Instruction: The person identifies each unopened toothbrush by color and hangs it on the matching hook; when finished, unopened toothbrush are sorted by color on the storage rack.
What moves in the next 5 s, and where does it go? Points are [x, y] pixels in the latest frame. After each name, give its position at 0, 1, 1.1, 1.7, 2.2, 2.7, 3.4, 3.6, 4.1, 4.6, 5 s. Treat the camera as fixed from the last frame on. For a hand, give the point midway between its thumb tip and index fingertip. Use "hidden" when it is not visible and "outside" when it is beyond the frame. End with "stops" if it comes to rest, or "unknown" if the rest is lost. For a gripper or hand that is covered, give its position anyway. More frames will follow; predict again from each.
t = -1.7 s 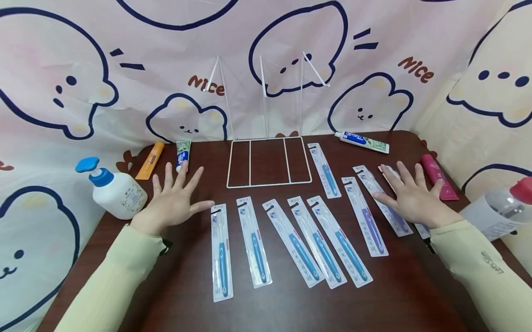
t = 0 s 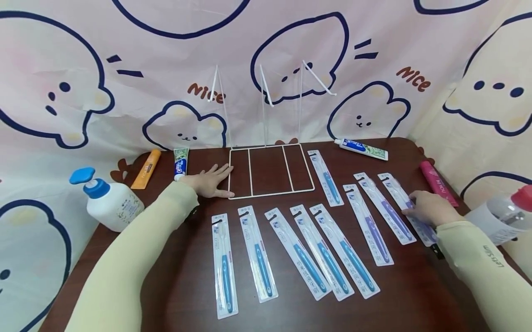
packaged purple toothbrush: [407, 208] [414, 185] [407, 176] [345, 150] [325, 132] [313, 104] [306, 99] stops
packaged purple toothbrush: [385, 207] [385, 207] [385, 207] [385, 207] [385, 207] [385, 207] [385, 207] [385, 207] [385, 208] [394, 208] [382, 164]
right hand: [402, 207] [405, 189] [399, 181] [338, 153] [319, 132] [307, 105] [319, 113] [340, 139] [371, 197] [380, 199] [372, 162]

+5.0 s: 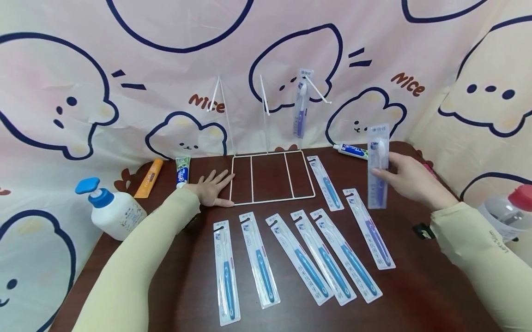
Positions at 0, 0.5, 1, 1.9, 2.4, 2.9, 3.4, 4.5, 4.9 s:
packaged purple toothbrush: [378, 167] [334, 140] [316, 127] [308, 110] stops
packaged purple toothbrush: [369, 228] [369, 228] [369, 228] [369, 228] [369, 228] [373, 229] [384, 230] [332, 139] [323, 130]
right hand: [368, 165] [323, 139] [307, 124] [306, 116] [344, 182] [363, 218] [367, 215] [322, 135] [312, 126]

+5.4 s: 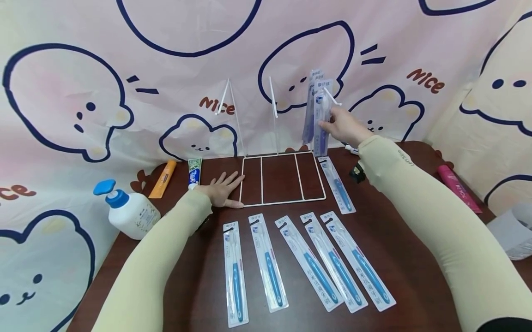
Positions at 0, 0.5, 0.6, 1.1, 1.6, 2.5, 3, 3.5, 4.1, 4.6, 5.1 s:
packaged blue toothbrush: [336, 184] [336, 184] [336, 184] [342, 186] [370, 194] [300, 165] [282, 148] [277, 125] [275, 113] [270, 113] [270, 113]
right hand: [314, 115] [325, 145] [327, 158] [335, 181] [362, 189] [294, 169] [274, 151] [271, 129] [270, 117] [290, 170] [345, 246]

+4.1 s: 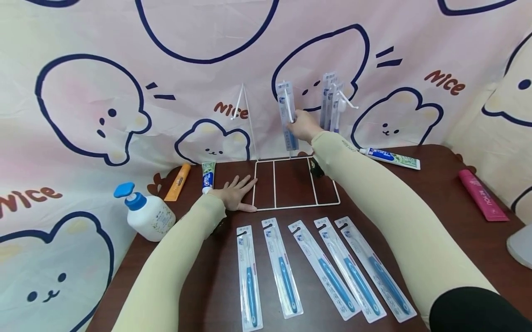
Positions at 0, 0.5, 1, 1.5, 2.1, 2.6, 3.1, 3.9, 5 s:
packaged blue toothbrush: [375, 267] [375, 267] [374, 266] [394, 247] [375, 220] [312, 173] [297, 152] [288, 126] [285, 126]
right hand: [283, 121] [304, 174] [361, 252] [389, 248] [372, 232] [306, 176] [292, 152] [284, 125] [312, 214]

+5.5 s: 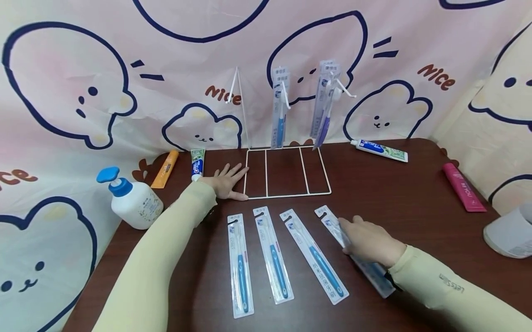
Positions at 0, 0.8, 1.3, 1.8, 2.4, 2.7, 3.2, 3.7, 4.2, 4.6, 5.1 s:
packaged blue toothbrush: [354, 251] [365, 230] [317, 168] [295, 143] [288, 123] stops
packaged blue toothbrush: [314, 255] [314, 255] [314, 255] [314, 255] [314, 255] [314, 255] [314, 255] [327, 258] [344, 250] [338, 230] [309, 169]
right hand: [335, 236] [349, 223] [311, 165] [290, 139] [286, 122] [287, 120] [293, 189] [309, 243] [328, 237] [331, 231] [302, 175]

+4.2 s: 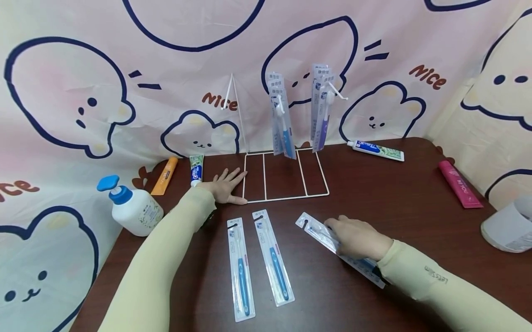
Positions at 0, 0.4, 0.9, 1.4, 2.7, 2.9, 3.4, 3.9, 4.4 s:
packaged blue toothbrush: [342, 250] [335, 230] [304, 171] [292, 149] [278, 128] stops
packaged blue toothbrush: [273, 257] [273, 257] [273, 257] [273, 257] [273, 257] [273, 257] [272, 258] [305, 241] [317, 218]
right hand: [325, 237] [328, 231] [297, 176] [282, 148] [285, 146] [283, 183] [264, 251] [299, 240] [321, 224]

